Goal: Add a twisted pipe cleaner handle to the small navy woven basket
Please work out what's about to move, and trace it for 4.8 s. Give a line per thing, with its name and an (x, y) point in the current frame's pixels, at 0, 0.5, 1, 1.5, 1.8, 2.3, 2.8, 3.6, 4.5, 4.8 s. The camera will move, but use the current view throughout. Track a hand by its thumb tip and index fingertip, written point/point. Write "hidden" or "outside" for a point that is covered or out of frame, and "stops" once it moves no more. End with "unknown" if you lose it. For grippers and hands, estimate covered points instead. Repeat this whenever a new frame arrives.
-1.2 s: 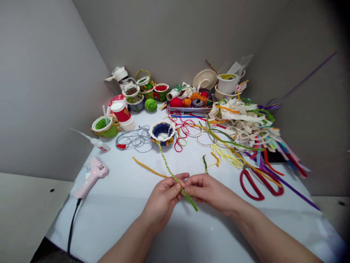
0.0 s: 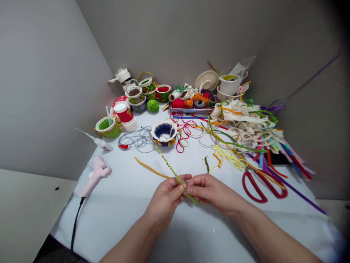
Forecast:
green pipe cleaner wrapped with yellow yarn: (175, 174) (174, 174) (175, 172) (174, 174) (173, 174) (173, 171) (173, 173) (170, 173) (171, 172) (168, 171)
left hand: (187, 184)/(189, 186) (188, 186)/(187, 183) (188, 183)/(185, 181) (184, 181)/(185, 180) (185, 182)/(186, 181) (185, 182)/(185, 183) (185, 182)/(187, 187) (186, 184)/(186, 188) (185, 183)/(187, 186) (185, 182)/(189, 184)

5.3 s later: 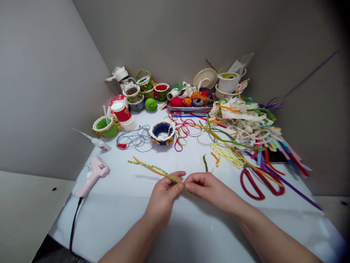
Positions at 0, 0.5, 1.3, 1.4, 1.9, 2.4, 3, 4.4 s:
green pipe cleaner wrapped with yellow yarn: (159, 170) (165, 166) (158, 169) (157, 169) (166, 165) (154, 170) (163, 165) (163, 164)

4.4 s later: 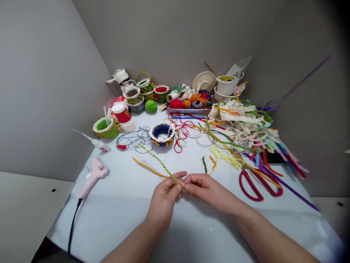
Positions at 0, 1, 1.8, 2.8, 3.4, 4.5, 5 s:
green pipe cleaner wrapped with yellow yarn: (163, 166) (149, 175) (149, 215) (160, 162) (165, 160) (161, 160) (157, 163)
red-handled scissors: (254, 179) (254, 179) (254, 179) (254, 179) (254, 179) (257, 180) (275, 210)
left hand: (182, 184)/(186, 187) (180, 185)/(179, 193) (177, 198)/(176, 208) (184, 179)/(182, 184) (182, 180)/(179, 185) (185, 185)/(180, 192) (178, 182)/(176, 187)
right hand: (182, 186)/(183, 195) (179, 186)/(180, 191) (177, 200)/(179, 203) (186, 177)/(186, 183) (183, 182)/(183, 185) (261, 187)/(269, 186) (282, 223)/(290, 225)

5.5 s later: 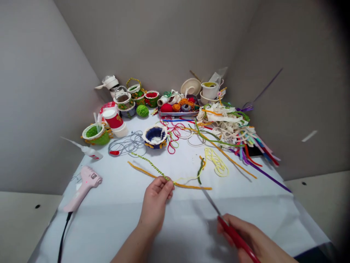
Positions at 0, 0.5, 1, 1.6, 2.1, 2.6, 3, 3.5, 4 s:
green pipe cleaner wrapped with yellow yarn: (153, 165) (157, 166) (159, 165) (162, 166) (163, 167) (157, 167) (148, 165) (149, 166) (154, 166)
red-handled scissors: (224, 223) (195, 210) (194, 208) (192, 213) (192, 214) (236, 185) (250, 182) hidden hidden
left hand: (173, 181)/(170, 186) (174, 181)/(171, 187) (177, 182)/(173, 189) (179, 184)/(175, 192) (180, 186)/(175, 193) (174, 180)/(171, 186) (165, 176)/(163, 179) (167, 177)/(167, 181) (172, 179)/(172, 183)
right hand: (229, 251)/(223, 236) (194, 227)/(202, 226) (195, 224)/(203, 226) (193, 240)/(197, 234) (193, 242)/(194, 231) (224, 192)/(237, 192) (242, 189)/(254, 190) unknown

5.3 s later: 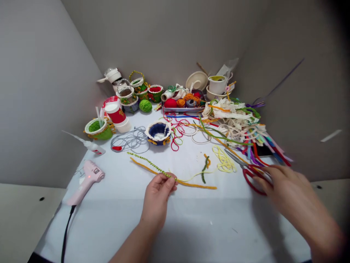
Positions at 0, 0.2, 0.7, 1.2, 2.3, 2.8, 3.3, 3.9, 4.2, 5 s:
green pipe cleaner wrapped with yellow yarn: (152, 164) (150, 165) (142, 190) (158, 214) (152, 212) (152, 202) (153, 211) (123, 230) (114, 235) (142, 199)
white glue bottle with long nozzle: (94, 148) (94, 148) (94, 148) (94, 148) (94, 148) (94, 148) (94, 148) (94, 148) (90, 148) (197, 175)
left hand: (173, 177)/(173, 180) (175, 180)/(174, 180) (177, 181)/(179, 180) (173, 181)/(173, 184) (160, 175)/(159, 176) (166, 183)/(166, 183) (157, 175)/(157, 175) (116, 191)/(117, 191) (108, 194)/(109, 193) (148, 192)/(153, 190)
right hand: (251, 175)/(253, 172) (205, 184)/(203, 176) (185, 174)/(183, 180) (176, 174)/(176, 180) (158, 171)/(149, 170) (162, 176)/(166, 179) (162, 171)/(160, 175) (103, 152)/(104, 146) (91, 153)/(95, 150) (198, 180)/(197, 173)

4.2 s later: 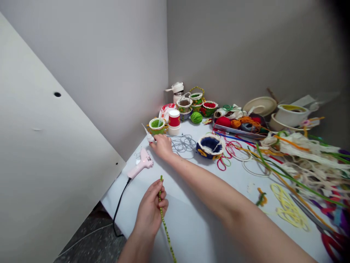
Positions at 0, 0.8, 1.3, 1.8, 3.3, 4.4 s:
green pipe cleaner wrapped with yellow yarn: (163, 219) (187, 202) (187, 203) (193, 194) stops
white glue bottle with long nozzle: (151, 139) (256, 208) (255, 222) (247, 218) (247, 221) (248, 223)
left hand: (162, 182)/(161, 181) (194, 198)/(198, 199) (191, 197)/(196, 200) (188, 196)/(193, 199) stops
right hand: (152, 143)/(154, 142) (258, 214)/(254, 206) (258, 231)/(251, 216) (250, 229)/(244, 214) (249, 231)/(244, 217) (251, 233)/(244, 219)

